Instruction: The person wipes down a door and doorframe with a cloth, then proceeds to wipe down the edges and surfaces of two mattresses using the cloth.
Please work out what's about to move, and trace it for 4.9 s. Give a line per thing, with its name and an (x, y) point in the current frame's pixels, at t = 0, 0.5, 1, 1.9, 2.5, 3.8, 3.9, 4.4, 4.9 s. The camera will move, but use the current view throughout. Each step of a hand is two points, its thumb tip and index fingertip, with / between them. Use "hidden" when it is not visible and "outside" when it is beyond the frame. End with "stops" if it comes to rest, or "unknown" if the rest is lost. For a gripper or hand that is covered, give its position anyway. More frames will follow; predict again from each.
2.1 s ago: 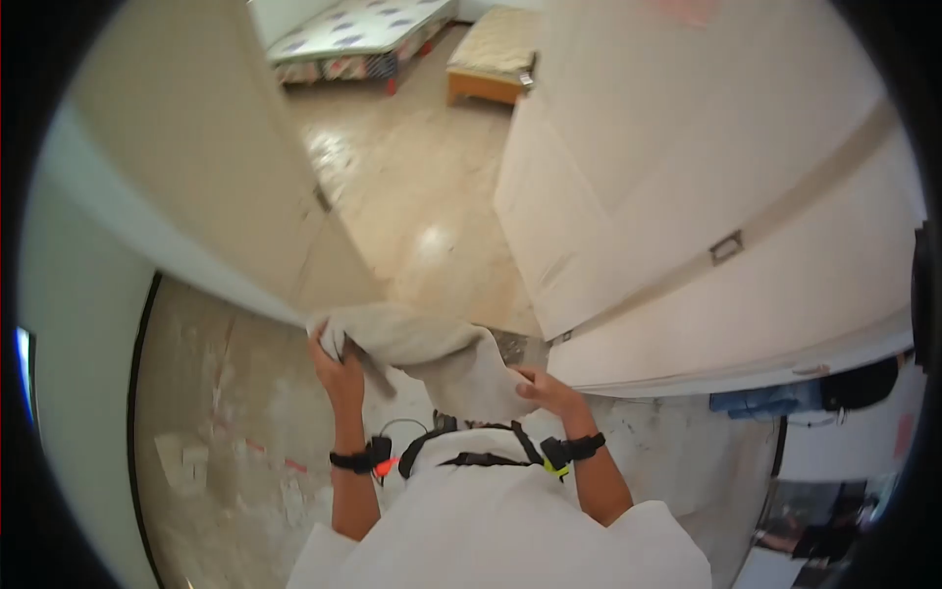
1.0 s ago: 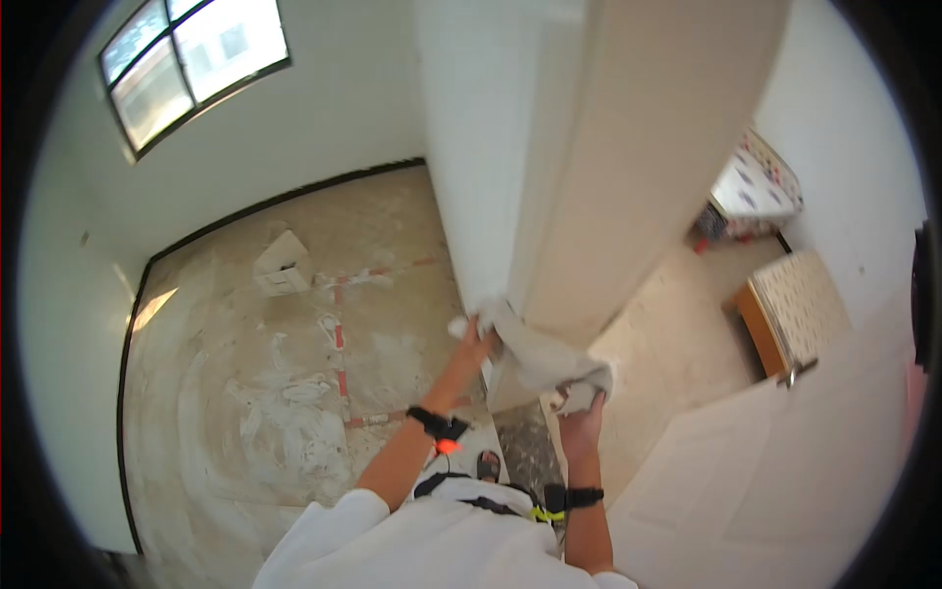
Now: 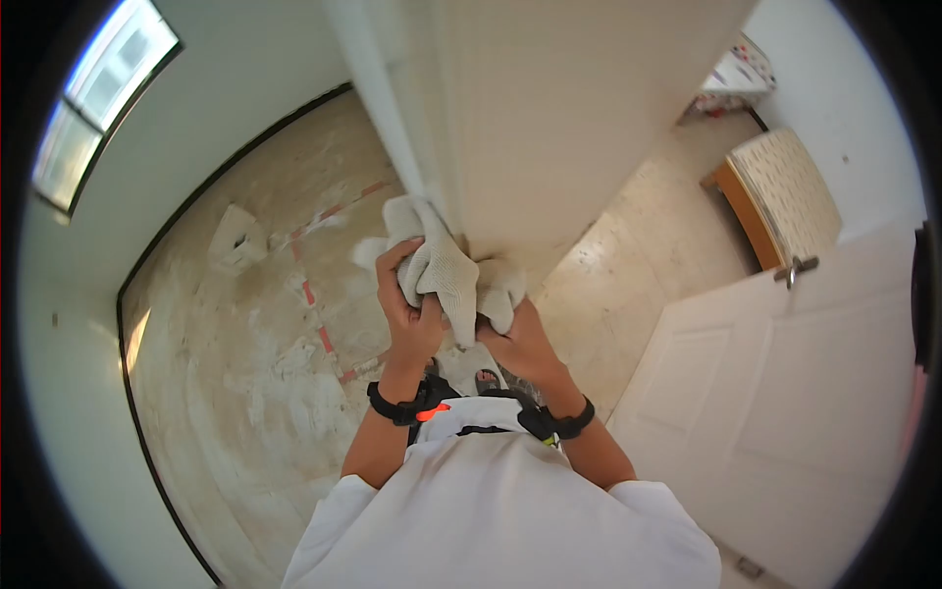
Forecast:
light grey cleaning cloth: (445, 277) (458, 284) (450, 282) (448, 286) (448, 290) (457, 301) (442, 316) (459, 301) (469, 333)
left hand: (431, 280)/(413, 239) (443, 273)/(448, 250) (428, 264)/(449, 237) (433, 268)/(448, 249) (430, 282)/(452, 262) (453, 292)/(459, 283) (452, 288)/(460, 294) (459, 286)/(474, 304) (478, 343)/(477, 339)
right hand: (478, 326)/(474, 290) (461, 313)/(491, 301) (443, 322)/(468, 302) (439, 313)/(465, 296) (445, 316)/(471, 304) (468, 295)/(511, 290) (465, 294)/(511, 288) (462, 290)/(513, 299) (479, 319)/(473, 324)

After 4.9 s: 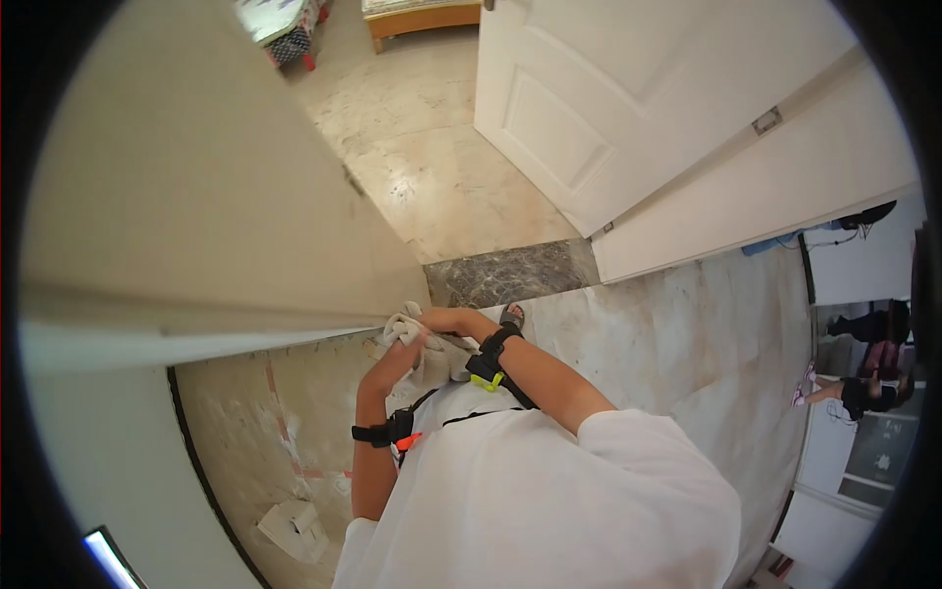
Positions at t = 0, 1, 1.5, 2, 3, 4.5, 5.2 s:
light grey cleaning cloth: (415, 336) (662, 193) (741, 68) (749, 87) (730, 91) (785, 160) (770, 172)
left hand: (423, 331)/(423, 329) (626, 196)/(628, 184) outside (700, 2)/(712, 2) (714, 48)/(705, 49) (756, 137)/(764, 133) (743, 157)/(749, 146)
right hand: (405, 321)/(411, 328) (692, 184)/(695, 182) (771, 67)/(772, 69) (738, 84)/(753, 79) (718, 96)/(727, 92) (810, 183)/(809, 192) (811, 188)/(798, 193)

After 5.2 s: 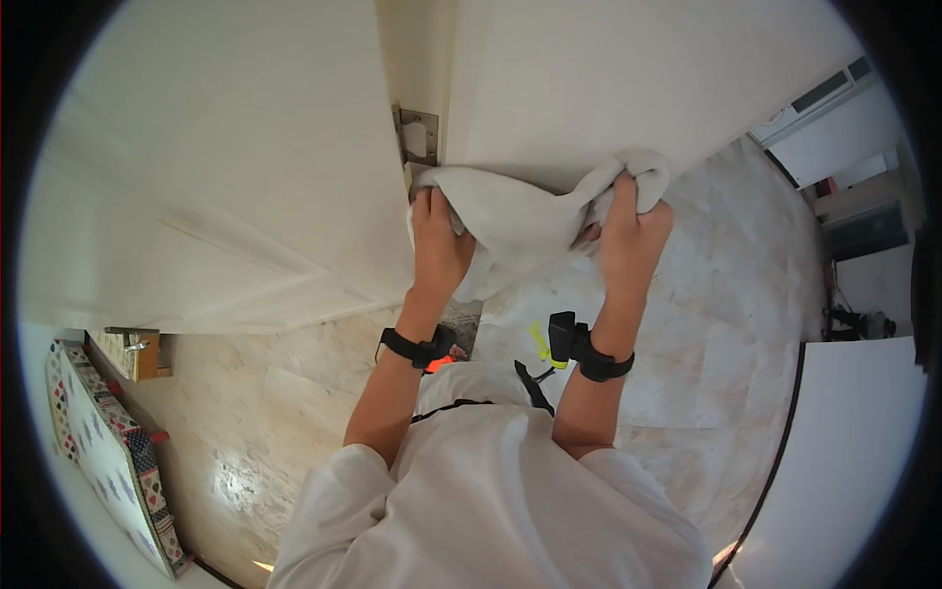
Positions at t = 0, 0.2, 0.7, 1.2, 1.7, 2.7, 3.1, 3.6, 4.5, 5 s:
light grey cleaning cloth: (527, 214) (520, 210) (498, 217) (476, 198) (482, 202) (345, 253) (246, 248) (385, 238) (318, 232) (308, 256)
white paneled door: (221, 177) (221, 177) (221, 177) (221, 177) (221, 177) (221, 177) (221, 177) (221, 177) (221, 177) (186, 130)
left hand: (467, 217)/(455, 188) (463, 225)/(471, 234) (487, 234)/(466, 192) (481, 211)/(464, 163) (461, 259)/(447, 208) (287, 260)/(268, 248) (208, 274)/(184, 257) (402, 256)/(387, 207) (244, 215)/(214, 191) (252, 220)/(225, 197)
right hand: (620, 174)/(602, 204) (607, 172)/(588, 197) (640, 156)/(617, 160) (625, 164)/(594, 171) (669, 186)/(643, 160) (425, 246)/(426, 227) (390, 220)/(385, 201) (416, 287)/(416, 253) (425, 169)/(432, 121) (405, 224)/(414, 174)

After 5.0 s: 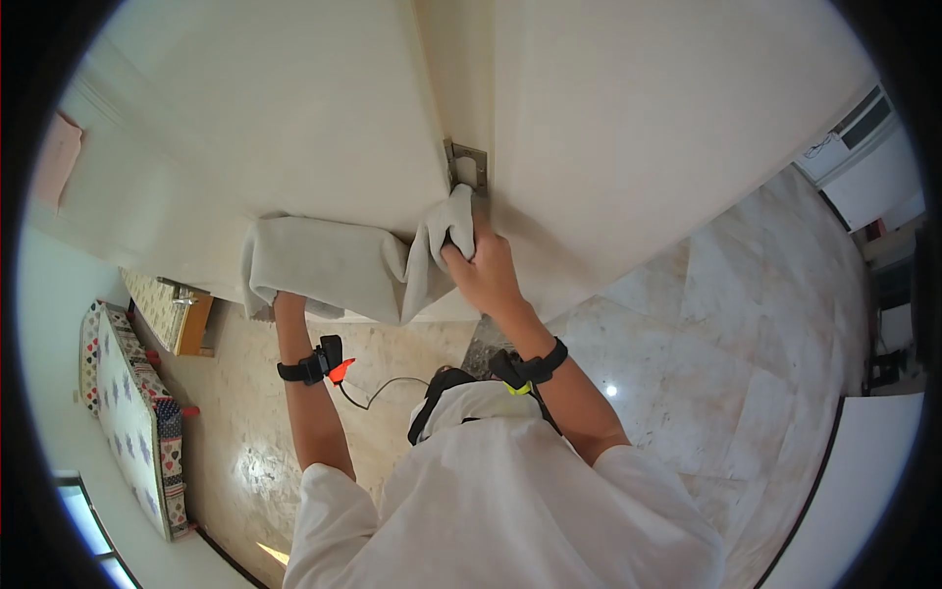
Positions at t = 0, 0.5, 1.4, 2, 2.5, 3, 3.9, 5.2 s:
light grey cleaning cloth: (361, 265) (365, 272) (327, 273) (369, 293) (367, 283) (348, 262) (255, 189) (247, 231)
white paneled door: (258, 140) (250, 154) (272, 188) (270, 194) (278, 193) (267, 201) (241, 229) (209, 182)
left hand: (313, 227)/(291, 203) (322, 234)/(303, 213) (347, 276)/(342, 260) (362, 280)/(358, 264) (361, 269)/(362, 261) (350, 265)/(350, 262) (281, 210)/(268, 175) (232, 230)/(238, 218)
right hand: (449, 246)/(460, 203) (444, 260)/(450, 230) (387, 298)/(390, 271) (402, 329)/(411, 296) (388, 321)/(409, 276) (383, 315)/(394, 287) (303, 282)/(309, 243) (267, 237)/(288, 213)

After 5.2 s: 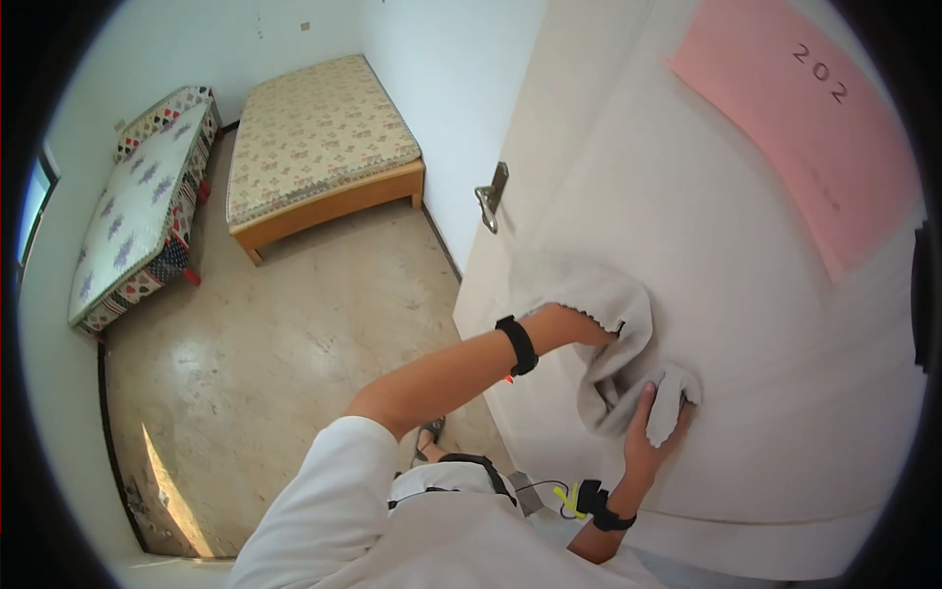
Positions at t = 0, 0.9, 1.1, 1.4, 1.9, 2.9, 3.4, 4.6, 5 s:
light grey cleaning cloth: (618, 342) (481, 213) (479, 214) (477, 190) (496, 207) (378, 129) (323, 123) (164, 155) (161, 156)
white paneled door: (692, 280) (624, 152) (619, 160) (582, 152) (590, 165) (590, 165) (590, 165) (590, 165) hidden
left hand: (625, 334)/(618, 315) (481, 205)/(483, 193) (452, 237)/(459, 236) (447, 189)/(458, 185) (462, 203)/(477, 183) (383, 120)/(374, 120) (314, 122)/(306, 117) (136, 180)/(147, 177) (148, 168)/(152, 171)
right hand: (653, 387)/(677, 380) (513, 261)/(538, 241) (486, 223)/(513, 220) (470, 200)/(492, 197) (494, 215)/(512, 224) (392, 119)/(388, 134) (331, 127)/(330, 128) (176, 138)/(168, 144) (165, 143)/(163, 151)

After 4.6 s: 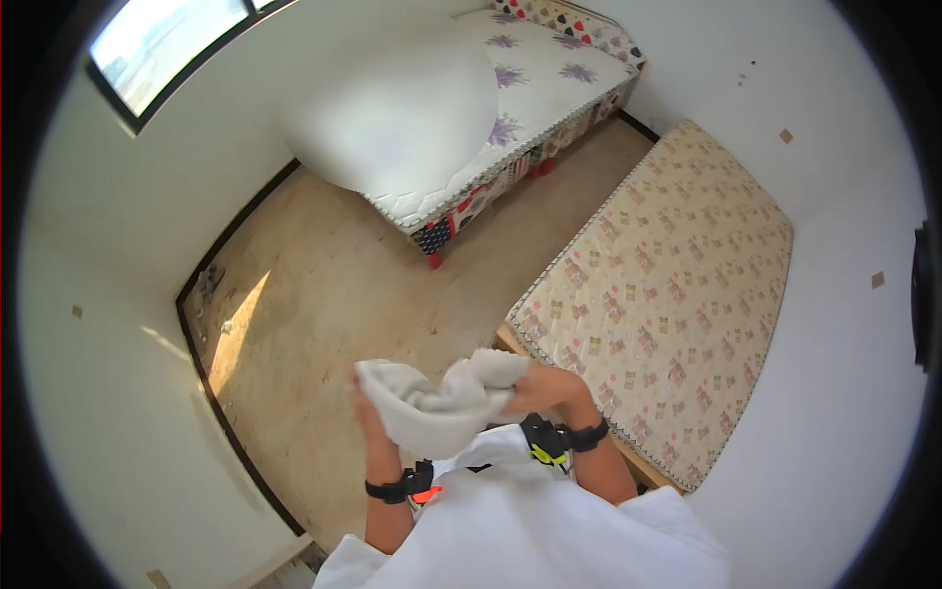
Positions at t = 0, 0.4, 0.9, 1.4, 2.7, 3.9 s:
light grey cleaning cloth: (439, 401) (465, 282) (447, 198) (527, 113) (650, 36) (693, 26)
left hand: (347, 362)/(379, 369) (425, 258)/(433, 266) (412, 146)/(423, 142) (448, 130)/(463, 122) (626, 39)/(637, 40) (688, 22)/(692, 18)
right hand: (487, 413)/(466, 381) (491, 276)/(479, 266) (491, 217)/(494, 206) (589, 121)/(574, 119) (663, 29)/(668, 33) (690, 32)/(697, 37)

